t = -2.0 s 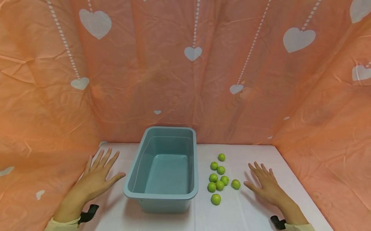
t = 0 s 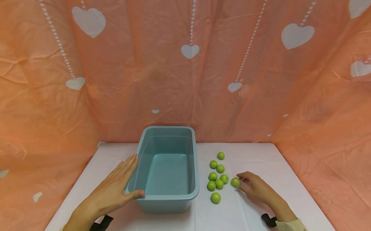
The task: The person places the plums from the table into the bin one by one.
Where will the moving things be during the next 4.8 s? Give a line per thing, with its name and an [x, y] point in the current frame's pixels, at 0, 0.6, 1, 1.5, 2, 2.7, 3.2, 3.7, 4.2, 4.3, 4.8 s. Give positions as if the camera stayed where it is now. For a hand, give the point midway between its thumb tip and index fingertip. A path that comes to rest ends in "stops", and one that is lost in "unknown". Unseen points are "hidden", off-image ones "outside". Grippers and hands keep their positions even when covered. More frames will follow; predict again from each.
green plum: [235, 182] [236, 183] [235, 178] [227, 169] [221, 162] [212, 149] [204, 143] [193, 139] [180, 143] [178, 145] [172, 149]
right hand: [234, 183] [234, 185] [233, 179] [226, 171] [220, 164] [211, 152] [203, 146] [191, 142] [179, 145] [177, 146] [170, 150]

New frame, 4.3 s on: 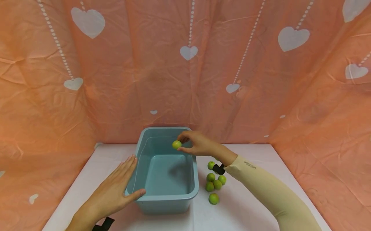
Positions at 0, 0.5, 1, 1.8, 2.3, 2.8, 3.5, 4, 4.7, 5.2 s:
green plum: [177, 145] [171, 149] [166, 153] [163, 159] [162, 164] [161, 164] [166, 174] stops
right hand: [176, 147] [169, 151] [164, 154] [161, 161] [160, 165] [159, 166] [161, 158] [167, 150] [188, 141] [201, 152]

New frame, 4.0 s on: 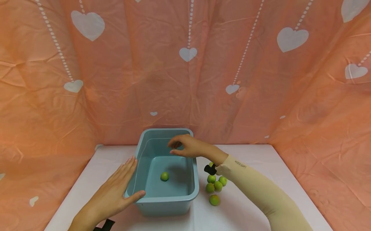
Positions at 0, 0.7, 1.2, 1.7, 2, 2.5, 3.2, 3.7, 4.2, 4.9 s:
green plum: hidden [219, 170] [219, 170] [219, 170] [219, 170] [219, 170] [218, 171] [219, 170] [218, 169] [216, 158]
right hand: [167, 151] [188, 142] [201, 153] [212, 161] [216, 164] [217, 171] [218, 172] [218, 172] [218, 170] [216, 161]

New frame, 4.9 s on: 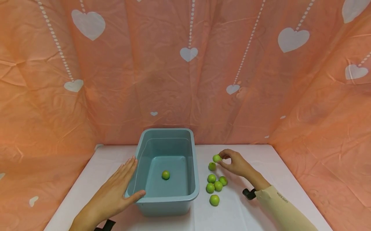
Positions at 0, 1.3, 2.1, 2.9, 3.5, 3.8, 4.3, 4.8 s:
green plum: [217, 158] [206, 146] [193, 143] [179, 147] [171, 150] [170, 150] [167, 153] [162, 156]
right hand: [216, 161] [206, 148] [192, 145] [179, 149] [171, 151] [169, 151] [165, 154] [161, 157]

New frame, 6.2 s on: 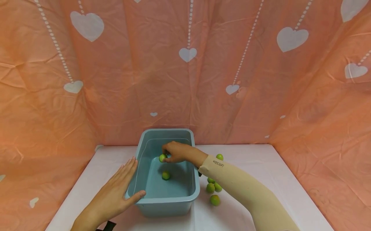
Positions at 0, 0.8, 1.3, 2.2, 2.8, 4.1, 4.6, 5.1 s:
right hand: [162, 159] [160, 156] [162, 151] [180, 138] [194, 140] [215, 150] [218, 153] [218, 158]

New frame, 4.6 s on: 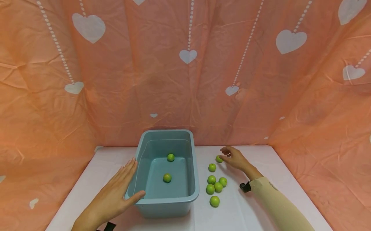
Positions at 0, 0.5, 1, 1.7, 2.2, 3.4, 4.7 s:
green plum: [219, 158] [219, 158] [219, 158] [218, 157] [215, 153] [203, 142] [184, 144]
right hand: [218, 154] [218, 159] [218, 159] [216, 158] [214, 154] [202, 144] [183, 145]

